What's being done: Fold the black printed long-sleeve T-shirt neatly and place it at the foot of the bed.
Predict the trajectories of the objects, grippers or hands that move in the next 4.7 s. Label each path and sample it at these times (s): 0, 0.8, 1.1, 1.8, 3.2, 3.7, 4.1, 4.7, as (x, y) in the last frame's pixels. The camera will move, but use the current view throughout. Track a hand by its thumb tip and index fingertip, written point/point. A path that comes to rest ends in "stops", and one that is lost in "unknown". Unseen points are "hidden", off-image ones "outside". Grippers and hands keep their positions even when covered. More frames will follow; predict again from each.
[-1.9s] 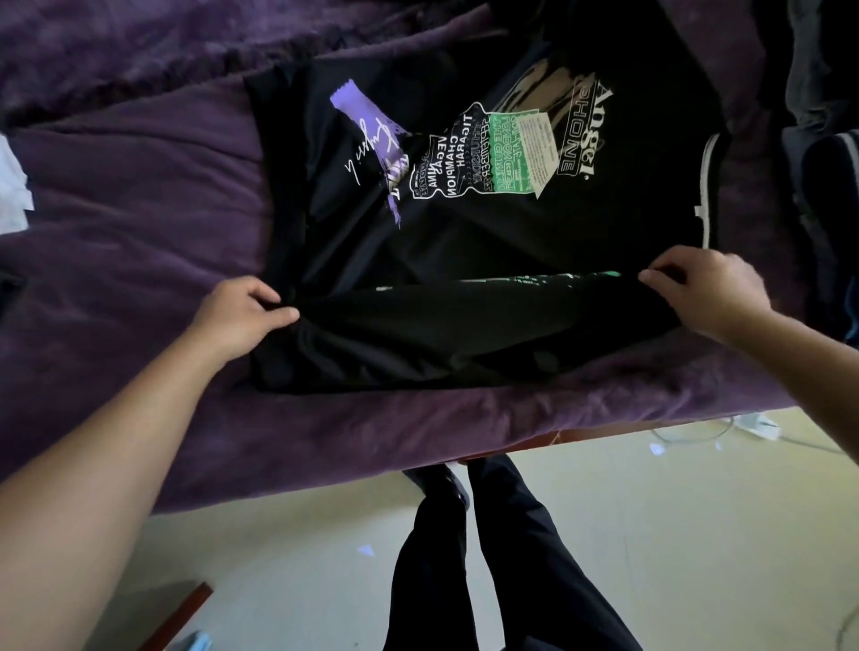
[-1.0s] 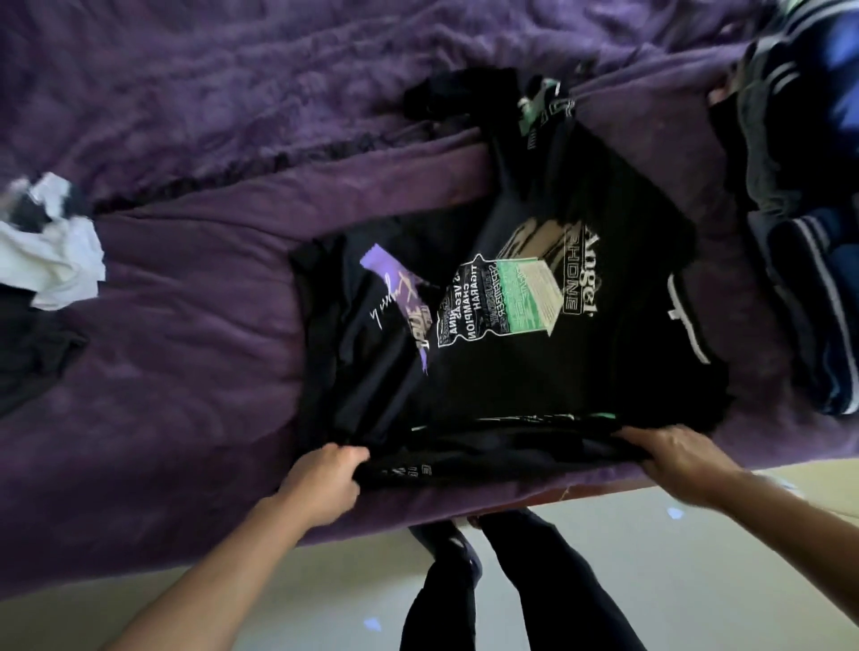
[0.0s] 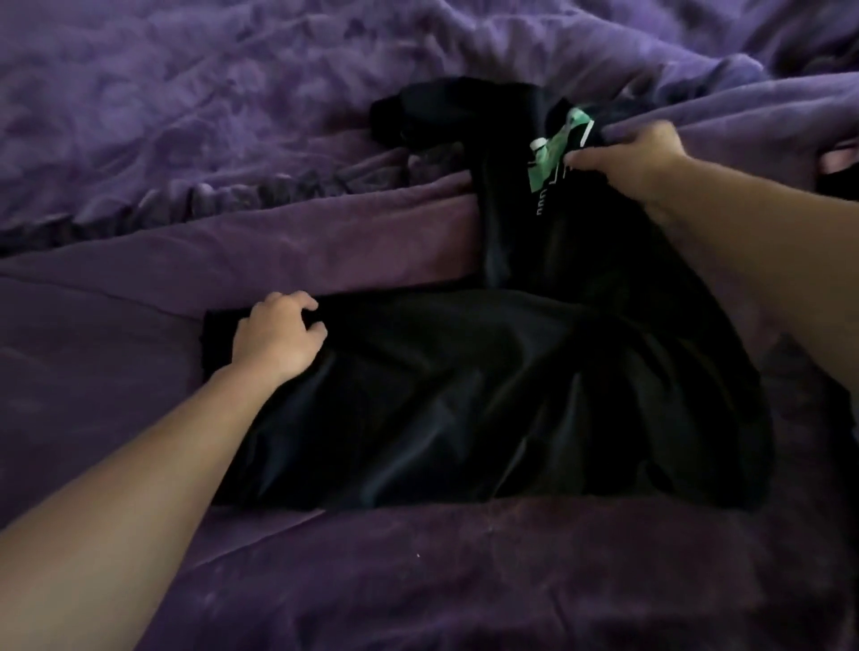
black printed long-sleeve T-shirt: (517, 376) (477, 414) (464, 414) (356, 420) (283, 405) (278, 429) (493, 557) hidden
left hand: (322, 322)/(313, 303) (224, 331)/(216, 309) (290, 367)/(294, 342) (288, 445)/(283, 408) (253, 401)/(234, 352) (243, 405)/(234, 363) (439, 478)/(428, 404) unknown
right hand: (556, 158)/(588, 152) (519, 420)/(514, 360) (622, 363)/(661, 320) (428, 384)/(452, 343) (302, 401)/(322, 346) (298, 426)/(333, 371) (548, 537)/(610, 451) unknown

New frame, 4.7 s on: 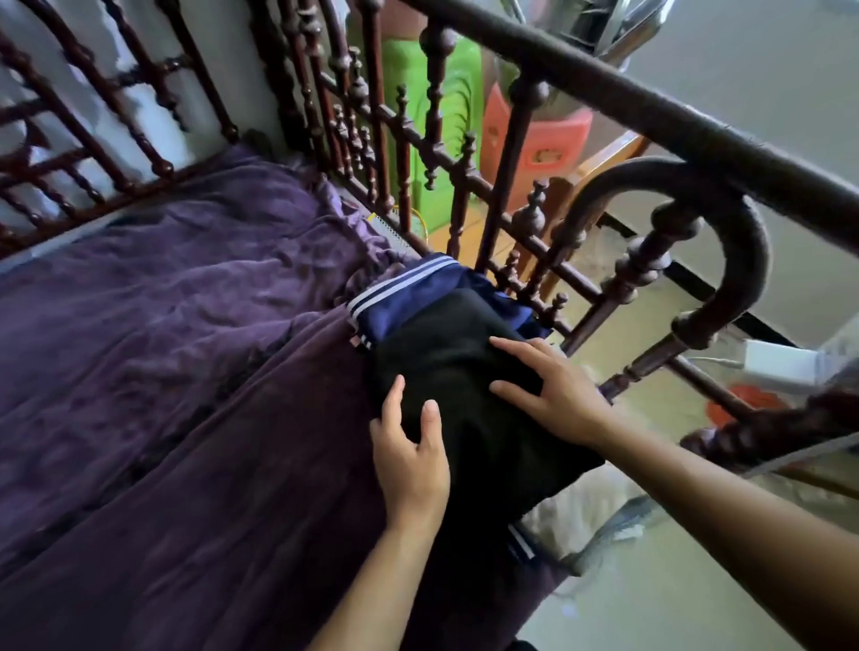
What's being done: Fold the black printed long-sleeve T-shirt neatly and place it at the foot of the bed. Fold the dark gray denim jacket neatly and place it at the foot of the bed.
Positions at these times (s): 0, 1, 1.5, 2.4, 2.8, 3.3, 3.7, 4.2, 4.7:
black printed long-sleeve T-shirt: (476, 409) (603, 427) hidden hidden hidden hidden hidden hidden hidden
left hand: (427, 403)/(402, 374) (464, 487)/(447, 460) outside unknown
right hand: (493, 386)/(492, 339) (521, 432)/(508, 393) outside unknown

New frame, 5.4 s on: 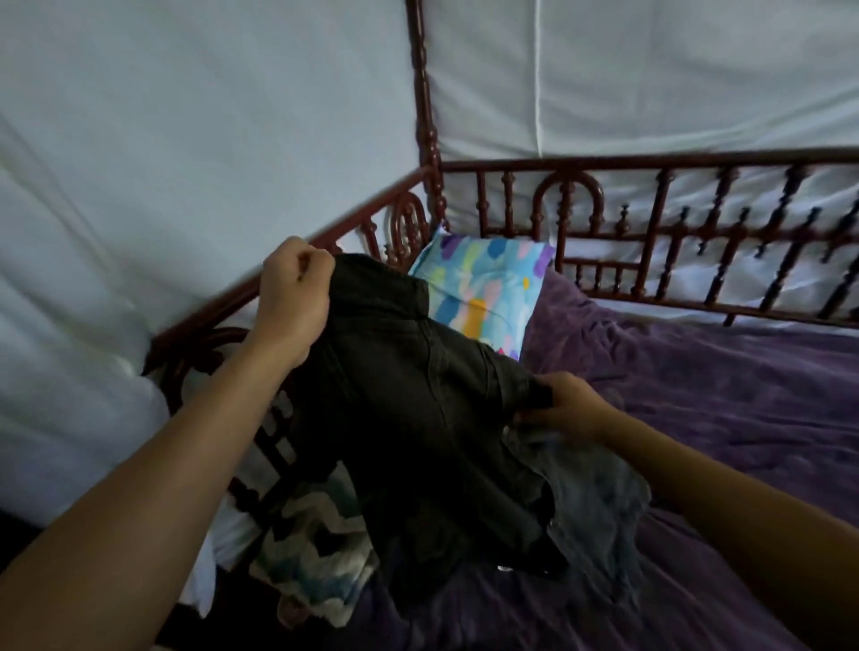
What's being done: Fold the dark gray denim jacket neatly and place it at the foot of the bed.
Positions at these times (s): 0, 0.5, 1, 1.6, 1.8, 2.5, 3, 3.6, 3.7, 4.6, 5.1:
dark gray denim jacket: (443, 430) (448, 404) (527, 424) (480, 399) (450, 399) (456, 425) (471, 473) (776, 646) outside outside outside
left hand: (324, 253)/(327, 273) (315, 323)/(341, 360) (400, 312)/(411, 305) (446, 260)/(466, 239) (368, 289)/(369, 265) (400, 257)/(409, 266) (404, 265)/(382, 308) (717, 361)/(695, 346) (775, 343)/(735, 327) outside outside
right hand: (516, 421)/(515, 396) (491, 253)/(474, 232) (621, 355)/(594, 317) (518, 412)/(510, 378) (529, 323)/(516, 328) (595, 394)/(587, 390) (563, 526)/(544, 417) outside outside unknown

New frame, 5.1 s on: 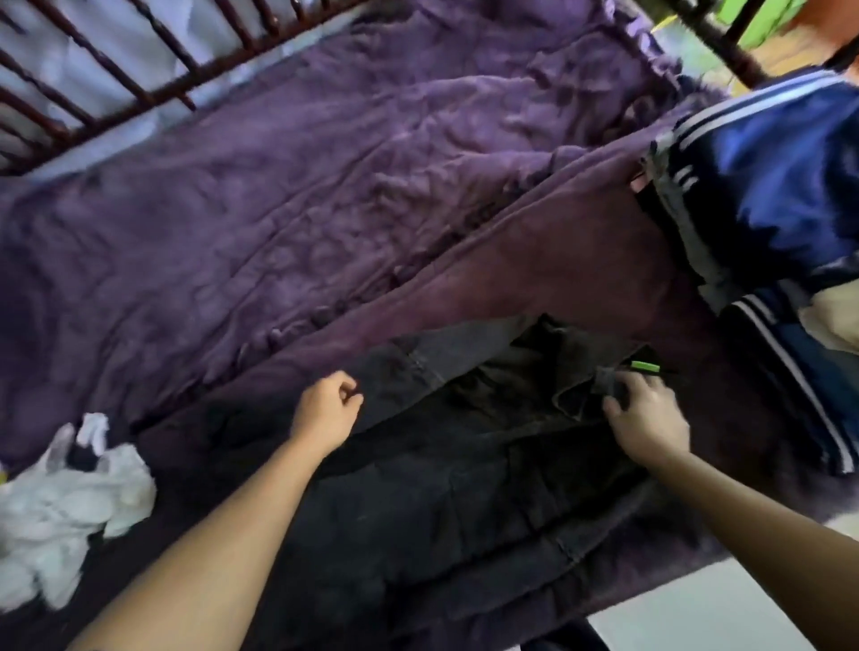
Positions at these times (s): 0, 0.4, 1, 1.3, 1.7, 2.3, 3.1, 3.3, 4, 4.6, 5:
dark gray denim jacket: (443, 483) (441, 468) (401, 438) (424, 447) (388, 437) (403, 427) (414, 455) (415, 472) (410, 497) (410, 470) (400, 477)
left hand: (359, 399)/(356, 391) (286, 489)/(240, 454) (226, 321)/(200, 303) (258, 429)/(224, 435) (202, 389)/(193, 403) (238, 496)/(230, 504) (333, 643)/(335, 632) (414, 647)/(399, 614) outside (306, 593)/(273, 577) (263, 621)/(280, 616)
right hand: (608, 401)/(619, 379) (431, 403)/(407, 355) (445, 238)/(455, 236) (392, 356)/(383, 313) (395, 288)/(408, 283) (433, 433)/(427, 398) (500, 596)/(497, 576) (507, 602)/(509, 604) outside (482, 477)/(496, 436) (544, 443)/(553, 420)

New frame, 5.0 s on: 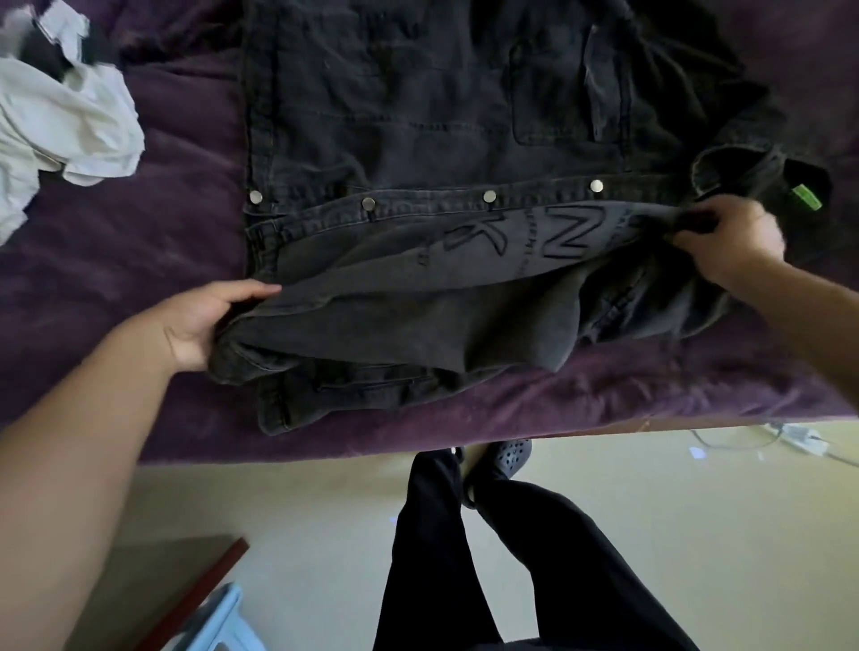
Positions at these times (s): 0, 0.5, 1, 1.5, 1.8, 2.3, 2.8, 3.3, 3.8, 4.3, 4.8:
dark gray denim jacket: (497, 201) (499, 208) (502, 214) (512, 191) (497, 140) (470, 111) (472, 103) (477, 128) (502, 80) (508, 113) (499, 115)
left hand: (285, 294)/(299, 310) (286, 323)/(268, 293) (368, 401)/(367, 331) (291, 353)/(327, 339) (287, 134)/(298, 130) outside (372, 105)/(373, 66) (374, 112)/(376, 77) outside outside (286, 162)/(261, 127)
right hand: (666, 238)/(685, 217) (569, 347)/(543, 330) (587, 385)/(564, 310) (628, 326)/(593, 317) (597, 126)/(593, 127) outside (571, 11)/(577, 11) outside (533, 68)/(502, 35) (577, 144)/(551, 128) (581, 180)/(561, 172)

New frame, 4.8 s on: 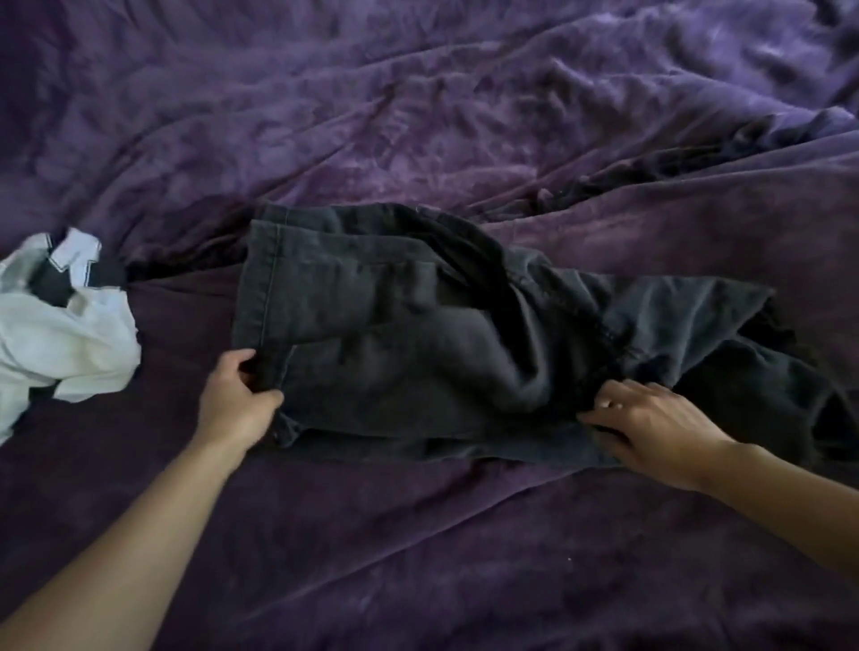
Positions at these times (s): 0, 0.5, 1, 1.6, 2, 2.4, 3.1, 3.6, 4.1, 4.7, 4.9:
dark gray denim jacket: (503, 349) (494, 351) (486, 345) (423, 337) (408, 333) (416, 327) (363, 333) (297, 328) (318, 335) (319, 333) (340, 364)
left hand: (278, 393)/(255, 353) (356, 399)/(346, 355) (598, 427)/(606, 377) (341, 349)/(361, 347) (434, 392)/(414, 366) (438, 427)/(410, 374) (369, 370)/(404, 373) (203, 386)/(193, 381) (267, 340)/(245, 305) (244, 295)/(218, 273) (262, 322)/(232, 292)
right hand: (595, 427)/(572, 406) (532, 376)/(537, 327) (772, 387)/(799, 380) (452, 352)/(470, 325) (557, 316)/(555, 272) (512, 301)/(525, 258) (446, 294)/(473, 271) (215, 336)/(223, 290) (293, 286)/(304, 235) (338, 325)/(390, 281) (363, 355)/(414, 301)

